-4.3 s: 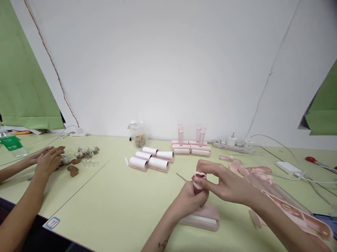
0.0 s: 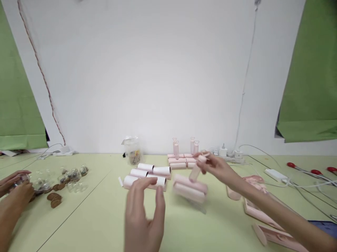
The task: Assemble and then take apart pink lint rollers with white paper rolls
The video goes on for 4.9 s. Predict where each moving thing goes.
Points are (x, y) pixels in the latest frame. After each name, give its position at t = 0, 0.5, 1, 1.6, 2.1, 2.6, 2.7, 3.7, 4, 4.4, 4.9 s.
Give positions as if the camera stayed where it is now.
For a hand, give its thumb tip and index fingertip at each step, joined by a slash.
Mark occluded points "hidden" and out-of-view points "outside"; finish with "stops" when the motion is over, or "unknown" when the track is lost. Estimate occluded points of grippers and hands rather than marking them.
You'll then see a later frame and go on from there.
pink lint roller: (191, 186) (182, 167) stops
pink heart-loop handle cap: (204, 157) (182, 148) stops
white paper roll: (157, 181) (157, 181) (154, 182) (180, 211) (189, 204) (226, 223) (226, 228) (229, 247) (226, 240) (208, 216) (207, 212)
translucent pink roller cover: (155, 187) (155, 187) (152, 188) (177, 200) (160, 188) (182, 212) (180, 216) (172, 213) stops
round pink roll end plug: hidden hidden hidden hidden (180, 205) (210, 215) (210, 219) (211, 211) (204, 206) (200, 205) (201, 206)
round pink roll end plug: hidden hidden hidden hidden hidden (219, 236) (219, 242) outside (217, 250) (218, 224) (217, 220)
right hand: (196, 163)/(193, 161) (179, 150)/(179, 147) (152, 193)/(150, 176) (183, 191)/(167, 202) (189, 190)/(179, 191) (218, 203)/(204, 199) (217, 205)/(203, 201) (213, 220)/(208, 242) (215, 211)/(208, 225) (217, 201)/(205, 201) (220, 202)/(208, 199)

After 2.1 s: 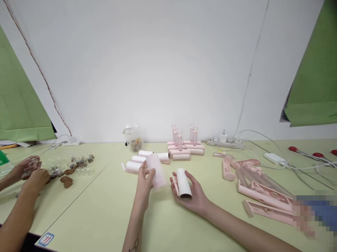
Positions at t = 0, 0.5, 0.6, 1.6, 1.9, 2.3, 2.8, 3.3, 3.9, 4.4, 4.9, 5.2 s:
white paper roll: (183, 183) (215, 198) (215, 202) (215, 216) (213, 210) (199, 192) (198, 189) (212, 194) (185, 199) (182, 195) (191, 200) (186, 204)
translucent pink roller cover: (156, 171) (177, 190) (174, 193) (167, 191) stops
pink roller frame: (227, 169) (227, 169) (227, 169) (227, 169) (227, 169) (227, 169) (227, 169) (227, 169) (229, 174) (197, 196) (202, 200) (197, 208)
round pink roll end plug: (175, 185) (202, 193) (201, 196) (202, 189) (196, 184) (191, 184) (192, 185) (216, 207) (191, 218) (192, 212) hidden hidden
round pink roll end plug: hidden (208, 209) (207, 213) (207, 227) (205, 219) (209, 199) (207, 196) hidden hidden hidden hidden hidden
left hand: (156, 168)/(149, 160) (174, 197)/(164, 179) (175, 188)/(162, 173) (198, 187)/(206, 187) (204, 193)/(202, 182) (197, 194)/(197, 178) (196, 195)/(199, 179) (203, 195)/(186, 173) (178, 177)/(180, 177) (174, 176)/(172, 172) (195, 183)/(182, 169) (204, 213)/(186, 175)
right hand: (184, 172)/(175, 173) (210, 182)/(198, 179) (209, 184)/(196, 181) (204, 196)/(198, 213) (206, 189)/(199, 200) (210, 181)/(199, 181) (211, 181)/(201, 179) (213, 211)/(205, 172) (213, 157)/(213, 155) (193, 180)/(186, 176) (199, 181)/(192, 173) (200, 190)/(192, 187)

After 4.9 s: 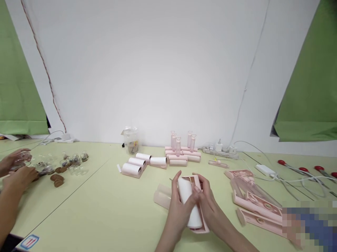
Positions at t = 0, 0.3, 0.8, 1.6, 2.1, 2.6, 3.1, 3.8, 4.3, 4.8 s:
white paper roll: (190, 204) (184, 207) (197, 224) (192, 223) (190, 196) (197, 185) (189, 209) (198, 215) stops
translucent pink roller cover: (163, 197) (163, 197) (163, 197) (163, 197) (163, 197) (172, 201) (194, 218) (199, 220) stops
pink roller frame: (200, 204) (195, 213) (205, 238) (200, 240) (198, 196) (207, 188) (190, 200) (198, 206) stops
translucent pink roller handle: hidden hidden hidden hidden hidden hidden hidden (235, 182) (204, 197) (201, 200)
left hand: (195, 187)/(181, 173) (201, 218)/(185, 180) (214, 251)/(207, 205) (207, 251)/(205, 208) (200, 201)/(186, 173) (168, 205)/(167, 179) (188, 225)/(178, 193) (189, 223)/(185, 196) (192, 224)/(186, 202) (192, 224)/(187, 201)
right hand: (197, 185)/(191, 178) (198, 195)/(191, 192) (217, 216)/(213, 221) (213, 217)/(213, 219) (202, 199)/(190, 185) (204, 175)/(198, 178) (187, 204)/(183, 197) (231, 181)/(244, 185) (211, 197)/(208, 196) (210, 196)/(215, 204)

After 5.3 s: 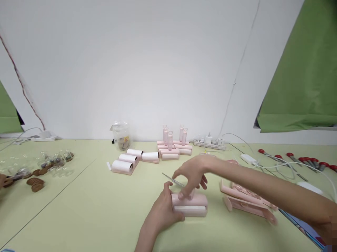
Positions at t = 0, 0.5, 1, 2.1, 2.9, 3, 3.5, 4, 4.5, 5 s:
white paper roll: (190, 209) (196, 206) (198, 204) (195, 208) (197, 210) (197, 209) (197, 204) stops
translucent pink roller cover: (190, 213) (196, 210) (198, 207) (194, 212) (197, 215) (197, 213) hidden hidden hidden hidden
pink roller frame: (190, 200) (199, 198) (199, 196) (198, 200) (200, 202) (200, 202) (200, 199) stops
translucent pink roller handle: (190, 191) (194, 179) (192, 178) (194, 181) (193, 182) (194, 180) (195, 183) (196, 177) (194, 181) (194, 184)
pink heart-loop handle cap: hidden hidden (236, 162) (199, 168) (204, 172) (205, 168) (204, 157) (205, 149) (205, 152) (201, 154)
left hand: (183, 218)/(173, 185) (214, 180)/(200, 171) (204, 175)/(194, 185) (213, 184)/(200, 185) (211, 188)/(196, 188) (211, 188)/(196, 187) (198, 183)/(198, 185) (213, 189)/(201, 180) (207, 188)/(199, 181) (184, 171)/(201, 184)
right hand: (191, 191)/(180, 181) (214, 157)/(215, 158) (234, 163)/(236, 165) (195, 171)/(193, 172) (192, 173)/(198, 177) (190, 174)/(197, 176) (186, 168)/(176, 181) (190, 159)/(180, 177) (186, 165)/(178, 182) (183, 173)/(176, 180)

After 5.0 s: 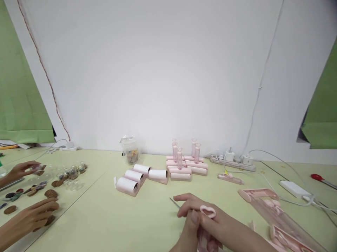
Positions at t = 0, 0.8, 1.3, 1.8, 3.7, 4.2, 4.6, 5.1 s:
white paper roll: outside outside outside outside (203, 177) stops
translucent pink roller cover: hidden outside outside outside (203, 180) stops
pink roller frame: outside outside outside outside (204, 172) stops
translucent pink roller handle: (204, 239) (210, 246) (214, 247) (210, 227) (204, 161) stops
pink heart-loop handle cap: (207, 212) (209, 215) (211, 218) (208, 218) (205, 150) stops
white paper roll: (127, 185) (127, 185) (127, 185) (127, 185) (144, 206) (225, 226) (228, 227) (234, 228)
translucent pink roller cover: (126, 191) (126, 191) (126, 191) (126, 191) (139, 220) (228, 213) (208, 205) (195, 226)
round pink roll end plug: hidden hidden hidden hidden hidden hidden (213, 224) (218, 228)
left hand: (193, 209)/(218, 228) (194, 200)/(218, 242) (217, 224)/(210, 231) (223, 247)/(222, 231) (94, 218)/(113, 201) (226, 206)/(212, 190) (198, 195)/(191, 183) (188, 227)/(176, 201)
right hand: (191, 213)/(182, 221) (198, 221)/(185, 223) (200, 228)/(193, 233) (202, 224)/(197, 224) (146, 206)/(147, 197) (227, 206)/(214, 210) (224, 209)/(208, 207) (228, 211)/(212, 206)

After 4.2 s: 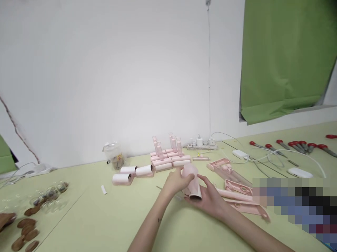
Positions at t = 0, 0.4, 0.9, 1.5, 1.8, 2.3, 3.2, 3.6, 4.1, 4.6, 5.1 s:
white paper roll: (193, 188) (196, 189) (199, 187) (196, 190) (191, 207) (191, 210) (189, 194) (164, 194) (157, 191) (158, 193) (162, 193)
translucent pink roller cover: (190, 175) (177, 174) (170, 192) (163, 186) (163, 186) (163, 186) (163, 186) (163, 186) (163, 186) (163, 186) hidden
pink roller frame: (234, 195) (234, 195) (234, 195) (234, 195) (234, 195) (234, 195) (234, 195) (233, 195) (231, 195) (189, 178) (174, 192)
round pink roll end plug: hidden (188, 192) (192, 193) (188, 193) (170, 185) (182, 192) (193, 207) (165, 213) (160, 204) (164, 204) (169, 207)
left hand: (193, 174)/(186, 168) (174, 173)/(170, 167) (171, 200)/(161, 186) (189, 198)/(191, 189) (168, 185)/(171, 178) (180, 195)/(186, 186) (196, 224)/(186, 200) (168, 181)/(167, 177) (158, 177)/(159, 180) (158, 179)/(157, 178) (162, 179)/(160, 175)
right hand: (195, 175)/(187, 181) (194, 178)/(185, 182) (196, 178)/(188, 181) (196, 179)/(188, 181) (185, 195)/(177, 202) (184, 198)/(185, 219) (187, 211)/(192, 175) (189, 182)/(184, 167) (217, 190)/(221, 187) (181, 155)/(181, 162) (172, 168)/(168, 175)

